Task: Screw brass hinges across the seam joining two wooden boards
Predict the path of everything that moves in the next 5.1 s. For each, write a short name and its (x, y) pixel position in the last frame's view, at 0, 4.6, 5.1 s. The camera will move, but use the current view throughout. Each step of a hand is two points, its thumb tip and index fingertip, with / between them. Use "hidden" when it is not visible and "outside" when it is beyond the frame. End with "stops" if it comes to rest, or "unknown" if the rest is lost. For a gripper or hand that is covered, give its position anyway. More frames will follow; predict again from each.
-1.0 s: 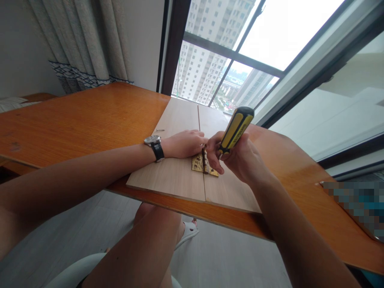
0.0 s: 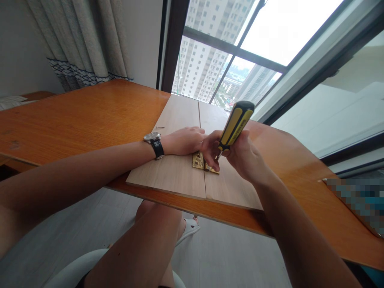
yellow and black screwdriver: (235, 128) (238, 130) (244, 130)
right hand: (250, 127)/(205, 154) (244, 139)/(215, 144) (234, 147)/(229, 136)

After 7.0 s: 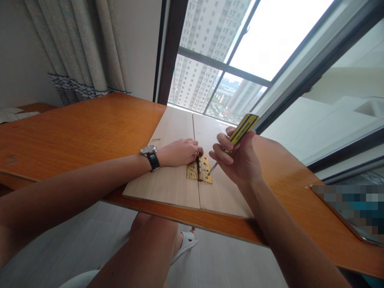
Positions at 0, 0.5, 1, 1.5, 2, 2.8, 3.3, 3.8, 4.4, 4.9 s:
yellow and black screwdriver: (238, 134) (238, 134) (240, 135) (238, 134) (235, 133) (230, 133) (238, 134) (239, 131) (228, 134) (230, 133)
left hand: (197, 154)/(198, 158) (197, 154)/(197, 158) (197, 153)/(198, 156) (197, 153)/(199, 156) (194, 149)/(193, 154) (207, 160)/(209, 164) (212, 173)/(218, 180) (215, 173)/(209, 176) (215, 176)/(207, 177) (216, 178)/(207, 179)
right hand: (254, 127)/(230, 137) (254, 118)/(227, 135) (255, 118)/(231, 141) (254, 117)/(228, 139) (249, 119)/(226, 138) (239, 124)/(222, 136) (234, 126)/(229, 142) (238, 131)/(226, 128) (233, 127)/(222, 127) (237, 131)/(220, 124)

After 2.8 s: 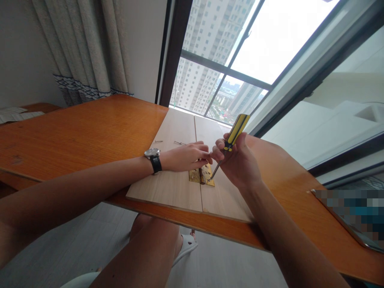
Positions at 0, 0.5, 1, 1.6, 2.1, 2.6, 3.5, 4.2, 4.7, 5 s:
yellow and black screwdriver: (233, 138) (242, 139) (243, 135) (231, 138) (234, 138) (236, 138) (232, 136) (226, 135) (234, 136) (231, 134)
left hand: (209, 163)/(211, 167) (215, 176)/(221, 183) (218, 177)/(212, 180) (217, 179)/(210, 180) (218, 181)/(210, 182) (217, 178)/(208, 180) stops
right hand: (242, 128)/(225, 140) (237, 131)/(232, 146) (242, 136)/(229, 132) (237, 132)/(226, 131) (240, 136)/(224, 128) (237, 138)/(224, 131) (236, 139)/(222, 133) (230, 135)/(218, 130) (232, 137)/(223, 126) (236, 132)/(222, 127)

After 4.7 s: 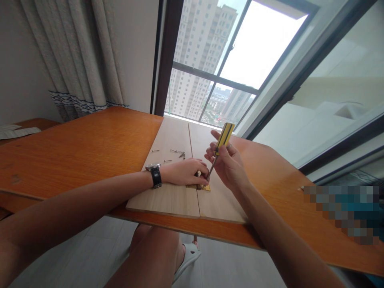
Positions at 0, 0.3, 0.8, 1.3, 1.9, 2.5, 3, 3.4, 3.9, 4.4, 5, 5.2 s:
yellow and black screwdriver: (222, 144) (220, 142) (247, 133) (213, 143) (201, 158) (199, 159) (200, 159) (206, 157) (237, 169) stops
left hand: (209, 185)/(203, 187) (210, 185)/(204, 186) (208, 167)/(203, 170) (182, 149)/(179, 150) (169, 146)/(167, 148) (164, 145)/(168, 149) (165, 149)/(170, 150) (177, 147)/(178, 146) (198, 153)/(195, 160) (193, 167)/(193, 163) (196, 148)/(194, 154) (185, 145)/(185, 147)
right hand: (220, 145)/(213, 135) (224, 141)/(211, 136) (247, 132)/(242, 135) (211, 147)/(210, 142) (202, 160)/(198, 157) (201, 162)/(197, 158) (202, 161)/(198, 157) (209, 161)/(205, 156) (241, 171)/(236, 169) (239, 176)/(233, 169) stops

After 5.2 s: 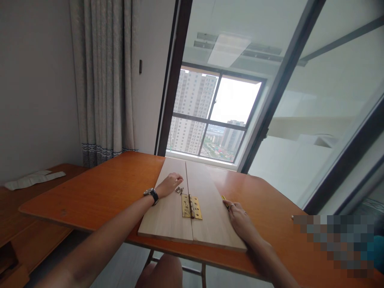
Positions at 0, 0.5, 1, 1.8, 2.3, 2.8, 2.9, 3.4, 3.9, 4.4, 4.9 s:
yellow and black screwdriver: (226, 202) (225, 200) (225, 201) (226, 198) (222, 197) (210, 196) stops
light wooden board: (169, 200) (169, 200) (169, 200) (169, 200) (165, 198) (155, 196) (155, 194) stops
light wooden board: (211, 204) (211, 204) (211, 204) (211, 204) (203, 203) (189, 201) stops
left hand: (182, 181)/(182, 183) (175, 186)/(177, 188) (181, 190)/(182, 189) (179, 205)/(178, 209) (172, 198)/(168, 186) (157, 192)/(157, 185) (156, 192)/(156, 184) stops
right hand: (230, 208)/(223, 202) (229, 208)/(223, 202) (226, 207)/(222, 203) (226, 208)/(223, 200) (220, 207)/(220, 199) (206, 203)/(206, 195) (205, 203)/(204, 195) stops

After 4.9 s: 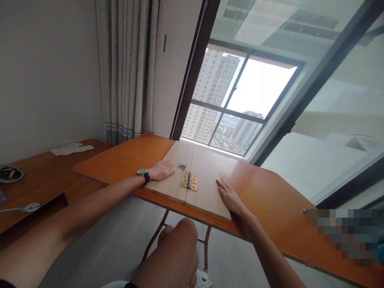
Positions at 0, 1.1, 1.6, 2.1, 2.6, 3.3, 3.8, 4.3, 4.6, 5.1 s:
yellow and black screwdriver: (223, 182) (184, 170) (171, 167) (169, 168) stops
light wooden board: (175, 171) (135, 161) (126, 158) (120, 156) stops
light wooden board: (206, 180) (163, 170) (152, 165) stops
left hand: (174, 171)/(174, 165) (136, 160)/(141, 155) (120, 156)/(128, 153) (150, 161)/(157, 153) (160, 176)/(166, 177) (201, 176)/(203, 175) (202, 179)/(200, 174) (199, 176)/(198, 177) stops
right hand: (219, 187)/(217, 180) (176, 172)/(178, 168) (160, 169)/(164, 165) (167, 172)/(171, 164) (171, 177)/(170, 172) (203, 177)/(201, 173) (202, 178)/(199, 178) (198, 178)/(201, 174) (198, 178)/(202, 174) unknown

